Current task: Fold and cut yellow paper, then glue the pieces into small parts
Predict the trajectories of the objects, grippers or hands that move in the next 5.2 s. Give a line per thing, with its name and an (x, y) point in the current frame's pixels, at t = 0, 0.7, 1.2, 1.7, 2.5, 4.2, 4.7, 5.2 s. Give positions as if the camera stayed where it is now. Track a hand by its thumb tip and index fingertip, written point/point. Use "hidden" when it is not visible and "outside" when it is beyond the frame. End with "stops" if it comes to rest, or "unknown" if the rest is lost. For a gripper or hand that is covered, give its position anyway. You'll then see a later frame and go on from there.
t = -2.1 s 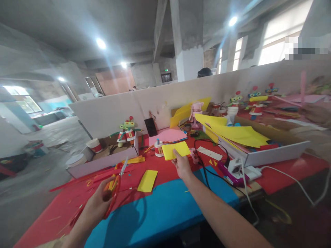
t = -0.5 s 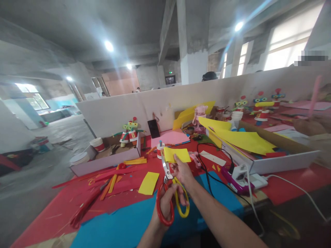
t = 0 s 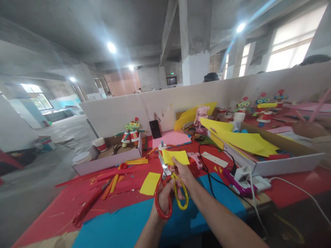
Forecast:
red and yellow scissors: (169, 179) (160, 180) (143, 163) (136, 161) (160, 172) (167, 172) stops
yellow paper rectangle: (176, 157) (176, 157) (164, 183) (161, 158) (191, 153) hidden hidden (188, 155)
left hand: (176, 178)/(180, 186) (166, 173)/(167, 172) (153, 163)/(152, 155) (148, 159)/(143, 153) (162, 176)/(163, 169) (164, 178)/(168, 168) (165, 179)/(169, 171) (165, 176)/(166, 167)
right hand: (172, 155)/(174, 160) (171, 156)/(174, 158) (159, 182)/(157, 180) (159, 170)/(157, 169) (180, 150)/(184, 150) unknown

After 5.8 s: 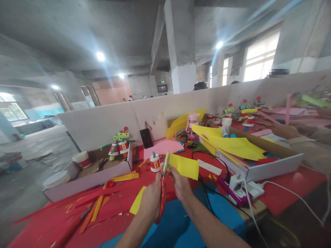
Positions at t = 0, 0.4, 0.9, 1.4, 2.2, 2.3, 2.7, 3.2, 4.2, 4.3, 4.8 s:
red and yellow scissors: (162, 183) (154, 183) (142, 183) (146, 184) (143, 181) (144, 181) (150, 182) (146, 183) (138, 184) (131, 178) (140, 174)
yellow paper rectangle: (184, 166) (181, 165) (153, 196) (159, 196) (153, 186) (152, 185) (160, 188) (160, 185) (163, 202) (162, 193) (166, 167)
right hand: (169, 165)/(169, 163) (168, 167)/(169, 164) (154, 219)/(147, 206) (158, 174)/(154, 174) (159, 174)/(161, 173) (158, 176)/(159, 172) (158, 175)/(155, 175) (160, 173)/(157, 174) (158, 175)/(153, 189) (163, 169)/(156, 182) (158, 173)/(158, 172)

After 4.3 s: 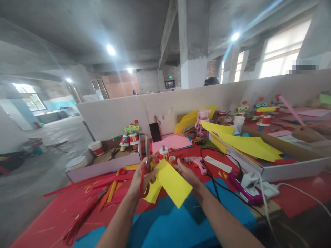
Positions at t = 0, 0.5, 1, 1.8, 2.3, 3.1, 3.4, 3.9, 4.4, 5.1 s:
red and yellow scissors: (144, 166) (152, 163) (176, 167) (176, 172) (176, 172) (176, 173) (177, 172) (175, 171) (149, 170) (123, 189)
yellow paper rectangle: (173, 183) (178, 159) (206, 152) (201, 153) (199, 154) (196, 156) (195, 156) (193, 156) (191, 157) (179, 160)
left hand: (158, 170)/(154, 157) (166, 161)/(157, 153) (171, 173)/(171, 161) (171, 177)/(173, 165) (170, 180)/(172, 163) (172, 178)/(171, 165) (172, 176)/(171, 166) (169, 179)/(169, 164) (148, 172)/(149, 164) (130, 180)/(129, 180)
right hand: (175, 160)/(167, 172) (170, 164)/(169, 163) (193, 151)/(193, 149) (188, 153)/(188, 149) (186, 154)/(186, 150) (183, 156)/(184, 150) (182, 156)/(183, 150) (181, 157)/(180, 151) (179, 159)/(179, 156) (169, 170)/(168, 166)

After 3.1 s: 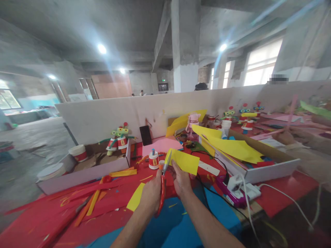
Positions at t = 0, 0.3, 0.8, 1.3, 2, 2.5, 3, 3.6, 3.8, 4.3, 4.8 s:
red and yellow scissors: (163, 180) (164, 179) (162, 178) (133, 179) (104, 201) (78, 219) stops
yellow paper rectangle: (184, 161) (183, 161) (181, 161) (179, 163) (167, 165) (157, 175) (159, 172) (152, 180) (135, 204) stops
yellow paper rectangle: hidden hidden hidden hidden (159, 186) (135, 172) (121, 187) (115, 187) stops
small yellow paper piece: (136, 197) (136, 197) (136, 197) (136, 197) (136, 197) (136, 197) (136, 197) (113, 184) (119, 171) (151, 175) (143, 177)
left hand: (160, 184)/(160, 170) (161, 183)/(160, 171) (158, 185)/(158, 169) (135, 179)/(137, 170) (115, 188)/(114, 188) (136, 172)/(135, 177) (123, 175)/(124, 176) (126, 177)/(127, 180) (123, 167)/(127, 164) (147, 179)/(149, 166) (148, 175)/(148, 181)
right hand: (172, 160)/(173, 154) (171, 160)/(172, 154) (169, 162)/(169, 155) (168, 164)/(168, 160) (157, 176)/(157, 172) (157, 172)/(155, 180) (159, 171)/(161, 174) (154, 177)/(157, 181) (143, 183)/(148, 177) (156, 168)/(154, 168) (152, 177)/(147, 171)

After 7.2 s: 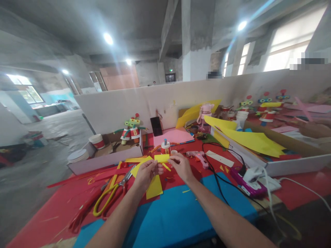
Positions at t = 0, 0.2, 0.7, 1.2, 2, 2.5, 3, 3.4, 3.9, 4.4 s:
left hand: (159, 161)/(159, 164) (156, 160)/(157, 162) (161, 161)/(159, 164) (159, 161)/(158, 163) (161, 162)/(162, 165) (163, 162)/(163, 166) (161, 162)/(161, 166) (162, 163)/(162, 166) (167, 164)/(167, 167) (167, 164)/(164, 171)

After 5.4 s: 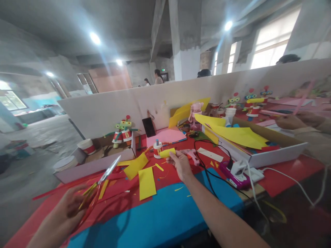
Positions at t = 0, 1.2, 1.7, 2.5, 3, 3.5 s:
red and yellow scissors: (97, 187) (149, 168) stops
left hand: (92, 201)/(94, 183) (142, 174)/(152, 159) stops

